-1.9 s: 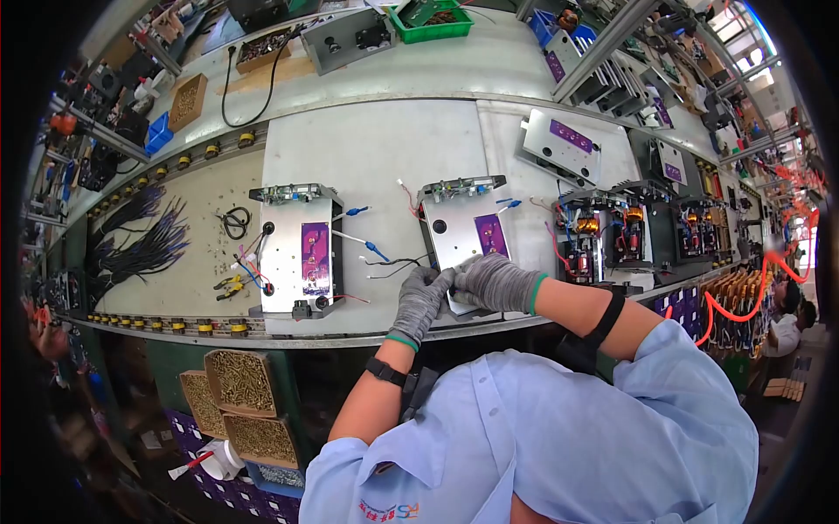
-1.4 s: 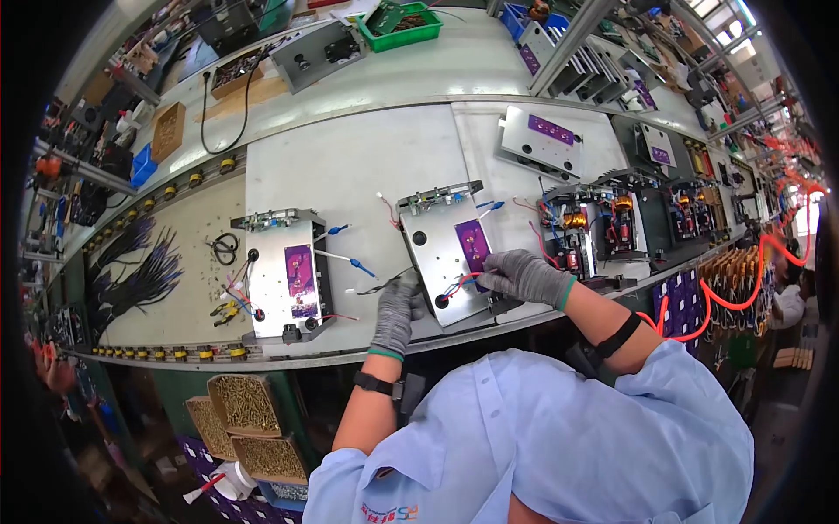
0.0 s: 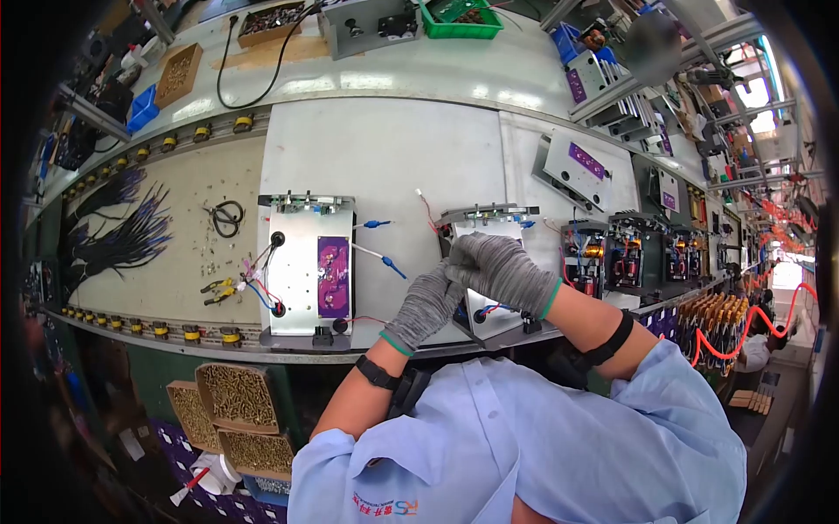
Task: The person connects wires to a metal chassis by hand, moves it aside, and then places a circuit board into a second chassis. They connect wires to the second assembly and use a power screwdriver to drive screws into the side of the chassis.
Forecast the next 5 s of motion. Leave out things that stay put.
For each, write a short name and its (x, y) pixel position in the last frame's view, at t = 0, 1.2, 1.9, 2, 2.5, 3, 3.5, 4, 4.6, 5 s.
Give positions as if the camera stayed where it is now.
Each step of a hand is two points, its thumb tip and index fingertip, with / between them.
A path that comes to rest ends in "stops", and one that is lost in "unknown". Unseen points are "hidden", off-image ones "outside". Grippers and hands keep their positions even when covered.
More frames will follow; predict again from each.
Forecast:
black cable with white connector: hidden (430, 291) (437, 289) (433, 289) hidden hidden hidden hidden (470, 253) (446, 283)
left hand: (462, 282)/(457, 270) (431, 259)/(433, 264) (439, 249)/(441, 247) (437, 250)/(441, 248) (454, 256)/(458, 253) (461, 257)/(466, 260) (464, 257)/(465, 249) (473, 267)/(470, 253) (469, 262)/(467, 254) (396, 257)/(408, 257)
right hand: (452, 277)/(459, 264) (474, 208)/(478, 196) (455, 274)/(457, 255) (458, 278)/(466, 263) (480, 293)/(487, 272) (476, 299)/(488, 273) (477, 298)/(488, 271) (480, 298)/(491, 273) (479, 300)/(489, 274) (455, 256)/(485, 258)

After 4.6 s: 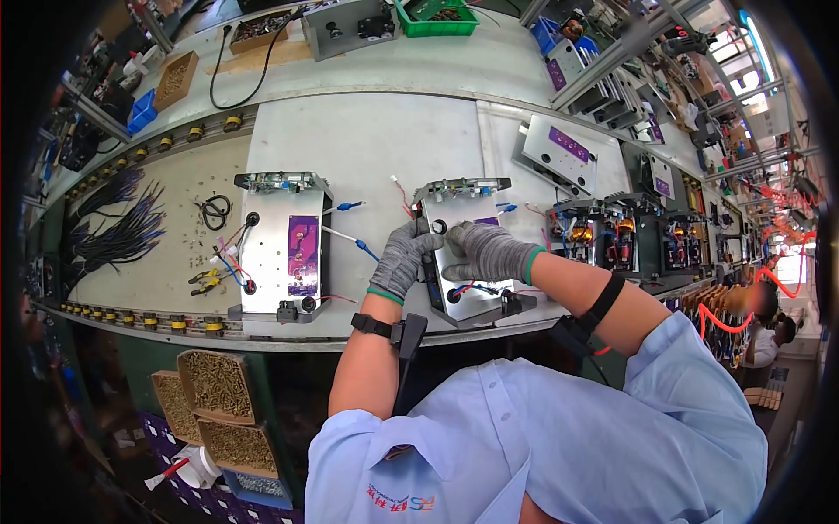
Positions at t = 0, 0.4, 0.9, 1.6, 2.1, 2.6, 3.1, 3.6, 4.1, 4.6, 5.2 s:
black cable with white connector: (438, 227) (413, 258) (455, 215) (448, 237) stops
left hand: (440, 239)/(439, 232) (365, 236)/(380, 237) (395, 227)/(405, 227) (417, 232)/(418, 232) (413, 232)/(413, 232) (425, 236)/(427, 235) (427, 225)/(432, 228) (425, 230)/(430, 232) (404, 234)/(409, 233) (412, 248)/(410, 247) (424, 239)/(436, 235)
right hand: (450, 277)/(462, 251) (422, 230)/(458, 236) (471, 192)/(472, 220) (455, 255)/(462, 248) (454, 256)/(463, 250) (453, 257)/(462, 250) (455, 259)/(462, 251) (455, 259)/(462, 250) (454, 250)/(458, 245) (458, 236)/(465, 243) (457, 243)/(462, 248)

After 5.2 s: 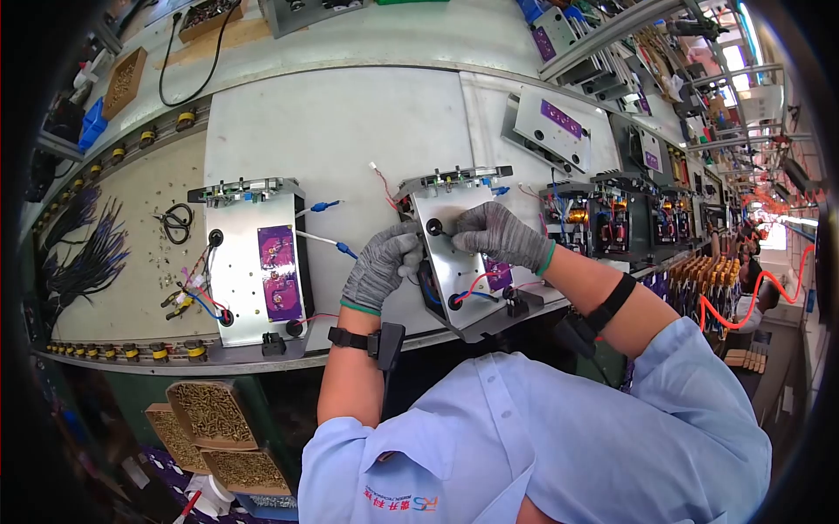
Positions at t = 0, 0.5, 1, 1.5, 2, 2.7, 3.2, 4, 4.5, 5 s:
red and blue wire bunch: (475, 288) (475, 288) (475, 288) (475, 288) (462, 290) (443, 292) (438, 277) stops
black cable with white connector: (444, 233) (456, 235) (467, 235) (480, 236) (492, 237) (514, 241) (468, 252) (403, 234) stops
left hand: (418, 242)/(429, 233) (438, 228)/(436, 224) (445, 218)/(432, 226) (459, 221)/(432, 235) (500, 314)/(491, 278) (449, 263)/(442, 239) (431, 249)/(433, 256) (392, 228)/(390, 236) (383, 192)/(383, 192) (388, 173)/(392, 187)
right hand: (456, 244)/(461, 247) (453, 252)/(451, 242) (454, 252)/(458, 241) (456, 249)/(444, 223) (469, 236)/(463, 225) (480, 250)/(468, 239) (501, 330)/(487, 291) (482, 321)/(482, 311) (484, 325)/(478, 307) (484, 326)/(475, 307)

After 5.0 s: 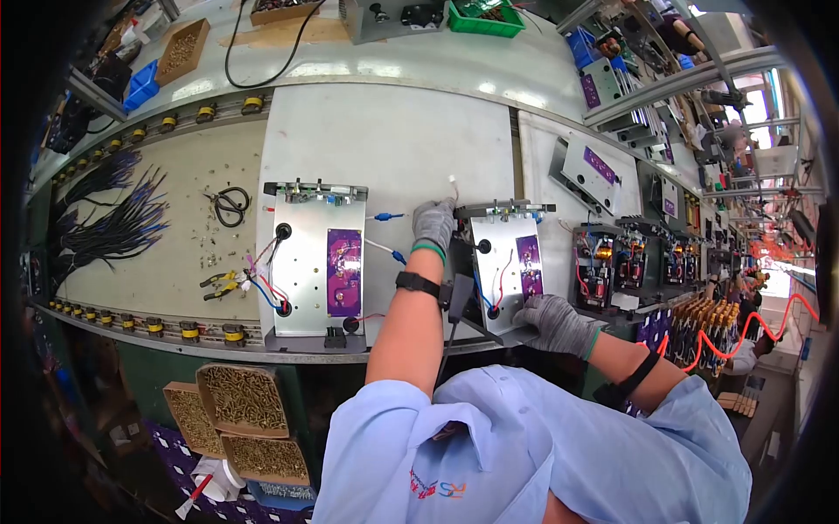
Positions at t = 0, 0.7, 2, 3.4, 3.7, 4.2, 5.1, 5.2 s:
metal chassis with purple circuit board: (506, 267) (503, 266) (502, 264) (495, 263) (491, 255) (487, 255) (498, 258) (499, 260)
red wire with white connector: (456, 195) (414, 212) (447, 239) hidden hidden hidden (462, 236) (462, 236)
left hand: (452, 196)/(452, 209) (428, 213)/(436, 215) (472, 245)/(470, 257) (497, 240)/(484, 243) (485, 247)/(463, 252) (491, 256)/(476, 255) (540, 338)/(526, 317) (526, 353)/(532, 316)
right hand: (523, 339)/(518, 322) (521, 339)/(520, 322) (522, 341)/(519, 321) (516, 339)/(519, 324) (521, 338)/(522, 326) (525, 336)/(525, 324) (536, 341)/(537, 321) (559, 339)/(561, 318)

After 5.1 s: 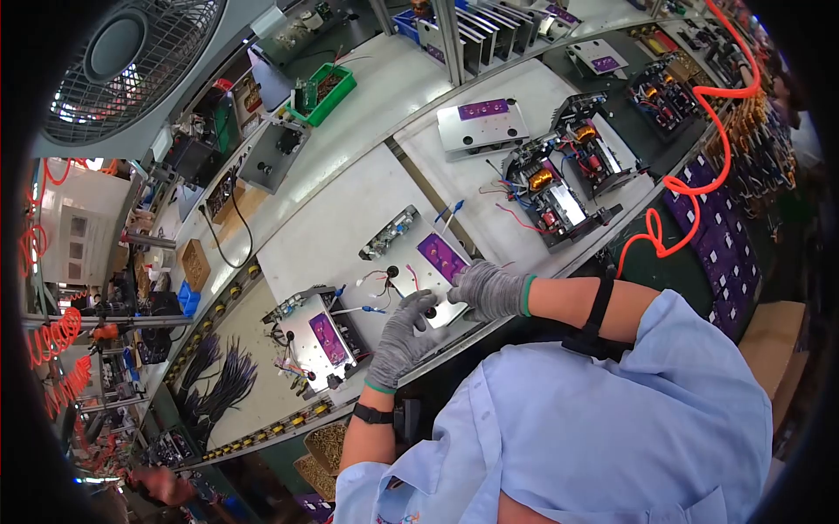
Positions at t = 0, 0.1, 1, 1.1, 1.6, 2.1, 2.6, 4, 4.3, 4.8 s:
pneumatic screwdriver with orange hose: hidden hidden hidden hidden (518, 359) (390, 416) (412, 432) (515, 366) (502, 378) (486, 394)
left hand: (438, 320)/(428, 308) (454, 334)/(440, 303) (413, 363)/(403, 353) (378, 406)/(365, 395) (312, 464)/(308, 463) (307, 467)/(307, 466) (295, 479)/(298, 479) (417, 340)/(424, 346) (429, 344)/(433, 349) (406, 346)/(414, 349)
right hand: (467, 317)/(460, 300) (482, 305)/(474, 286) (599, 276)/(607, 263) (607, 273)/(615, 258) (523, 368)/(538, 344) (407, 435)/(400, 406) (428, 447)/(419, 425) (535, 389)/(526, 363) (520, 404)/(513, 380) (497, 420)/(498, 400)

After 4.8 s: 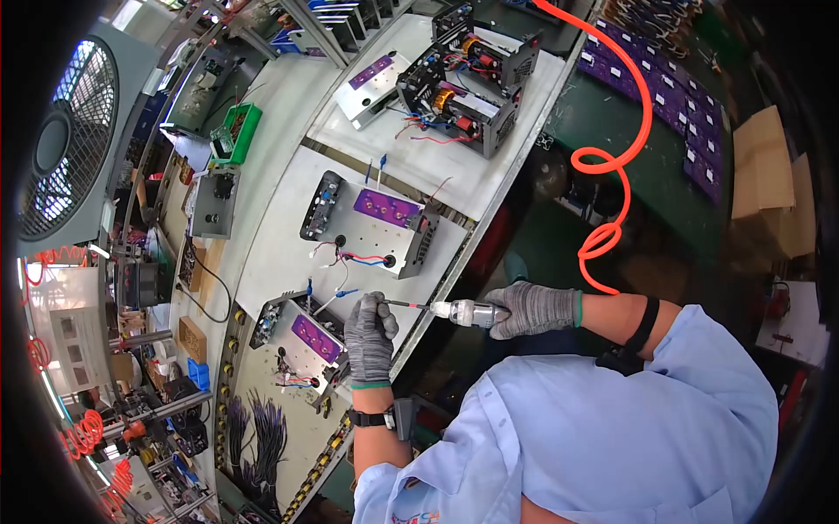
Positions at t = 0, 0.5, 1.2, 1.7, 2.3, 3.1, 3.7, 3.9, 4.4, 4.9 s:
pneumatic screwdriver with orange hose: (475, 313) (479, 318) (497, 311) (488, 306) (486, 307) (489, 302) (489, 303) (488, 305) (525, 317) (540, 303)
left hand: (368, 296)/(380, 298) (383, 293)/(390, 298) (380, 281)/(393, 298) (387, 261)/(395, 279) (396, 268)/(394, 279) (395, 273)/(393, 279) (395, 268)/(395, 275) (393, 267)/(397, 277) (411, 309)/(416, 302) (438, 265)/(449, 281)
right hand: (498, 335)/(494, 316) (502, 341)/(499, 323) (518, 339)/(511, 325) (505, 329)/(501, 313) (504, 327)/(500, 315) (500, 322)/(500, 320) (491, 321)/(497, 322) (491, 327)/(498, 325) (536, 342)/(541, 335) (558, 327)/(555, 314)

